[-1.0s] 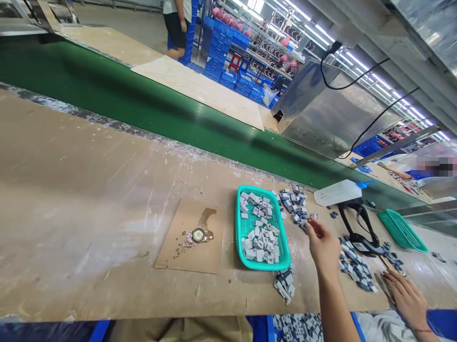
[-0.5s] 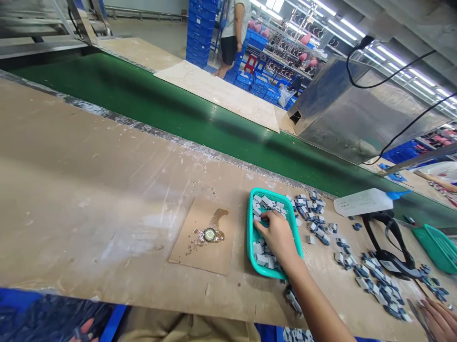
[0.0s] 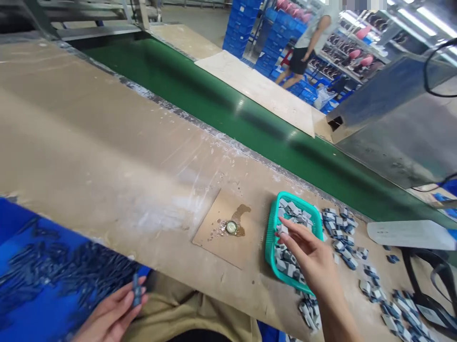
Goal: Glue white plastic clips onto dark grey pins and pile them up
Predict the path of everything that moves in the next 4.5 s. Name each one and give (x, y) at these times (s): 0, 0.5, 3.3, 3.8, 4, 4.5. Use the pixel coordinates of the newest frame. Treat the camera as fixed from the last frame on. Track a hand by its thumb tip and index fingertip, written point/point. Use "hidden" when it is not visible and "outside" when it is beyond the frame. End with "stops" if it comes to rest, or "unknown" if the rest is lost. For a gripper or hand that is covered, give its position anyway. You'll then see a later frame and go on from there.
white plastic clip: (282, 230) (235, 230) hidden hidden hidden hidden
dark grey pin: (137, 290) (187, 283) hidden hidden hidden hidden
white plastic clip: hidden hidden (272, 234) (234, 229) (238, 230) (233, 277)
dark grey pin: hidden hidden (115, 297) (177, 289) (188, 288) (218, 281)
left hand: (135, 296)/(135, 281) (185, 285)/(191, 282) (117, 298)/(120, 281) (174, 282)/(182, 278) (188, 278)/(192, 277) (216, 273)/(221, 274)
right hand: (282, 235)/(280, 219) (238, 235)/(230, 226) (274, 240)/(270, 229) (238, 232)/(235, 225) (242, 238)/(242, 225) (246, 289)/(250, 289)

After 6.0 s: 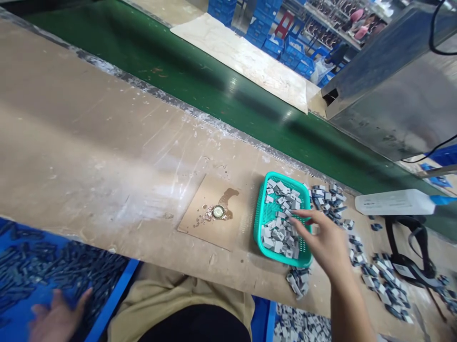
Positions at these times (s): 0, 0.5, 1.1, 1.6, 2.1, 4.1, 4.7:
white plastic clip: hidden hidden hidden (247, 215) (220, 216) hidden hidden
dark grey pin: hidden hidden hidden (66, 288) (125, 292) hidden hidden
right hand: (295, 218)/(296, 213) (270, 221)/(263, 217) (263, 210)/(264, 208) (244, 222)/(242, 209) (223, 220)/(217, 213) (275, 199)/(274, 194) (270, 208)/(271, 200)

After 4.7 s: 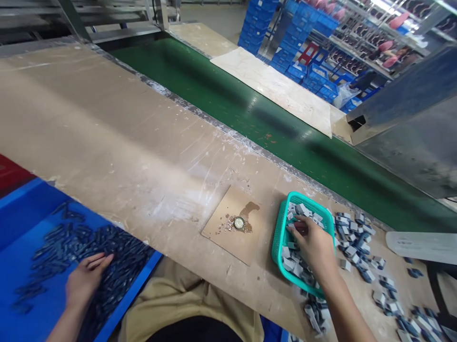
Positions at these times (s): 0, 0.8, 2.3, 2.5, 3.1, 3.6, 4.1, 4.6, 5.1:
white plastic clip: (291, 224) (242, 223) (364, 245) hidden hidden hidden hidden hidden hidden
dark grey pin: hidden (131, 276) (360, 244) hidden hidden hidden hidden hidden hidden
white plastic clip: hidden hidden hidden hidden (299, 219) (265, 228) (244, 223) (239, 222) (248, 247)
dark grey pin: hidden hidden hidden hidden hidden (137, 263) (159, 276) (185, 266) (236, 245)
left hand: (118, 258)/(107, 259) (135, 282)/(138, 273) unknown
right hand: (292, 227)/(293, 219) (242, 226)/(241, 220) (358, 245)/(366, 245) (347, 234)/(354, 232) (299, 220)/(296, 214) (264, 232)/(263, 224) (247, 226)/(244, 219) (243, 226)/(240, 221) (253, 253)/(246, 242)

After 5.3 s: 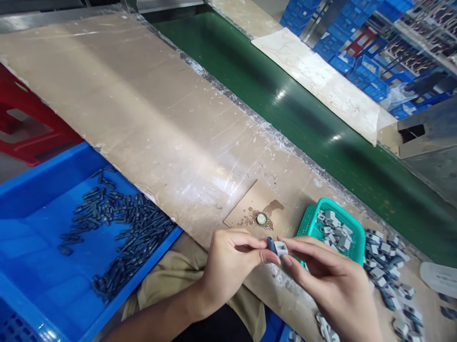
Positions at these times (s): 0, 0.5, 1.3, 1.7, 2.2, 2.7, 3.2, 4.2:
white plastic clip: (281, 249) (406, 264) hidden hidden hidden hidden hidden hidden
dark grey pin: (272, 247) (401, 262) hidden hidden hidden hidden hidden hidden
white plastic clip: hidden hidden (332, 217) (310, 227) (268, 218) (277, 219) (288, 247) (289, 255)
dark grey pin: hidden hidden hidden hidden hidden (124, 225) (240, 241) (251, 242)
right hand: (282, 257)/(278, 245) (394, 260)/(402, 263) (336, 222)/(330, 215) (311, 229)/(311, 219) (271, 220)/(265, 216) (277, 224)/(276, 218) (289, 251)/(287, 242) (287, 264)/(291, 253)

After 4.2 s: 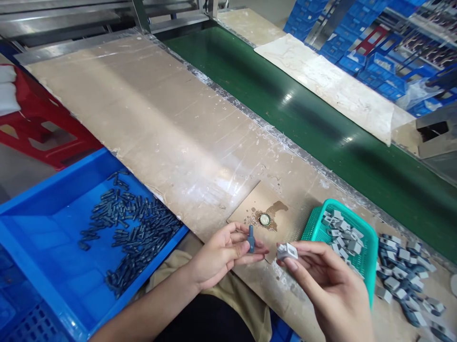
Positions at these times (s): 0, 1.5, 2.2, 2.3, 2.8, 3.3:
white plastic clip: hidden hidden (333, 221) (327, 225) (269, 216) (280, 223)
left hand: (255, 244)/(251, 232) (155, 202)/(137, 196) (160, 207)/(157, 208) (162, 207)/(159, 208) (161, 209)/(159, 208) (179, 241)/(181, 235)
right hand: (285, 260)/(289, 250) (392, 249)/(398, 251) (335, 224)/(334, 220) (326, 226)/(324, 218) (272, 219)/(268, 214) (281, 226)/(283, 221)

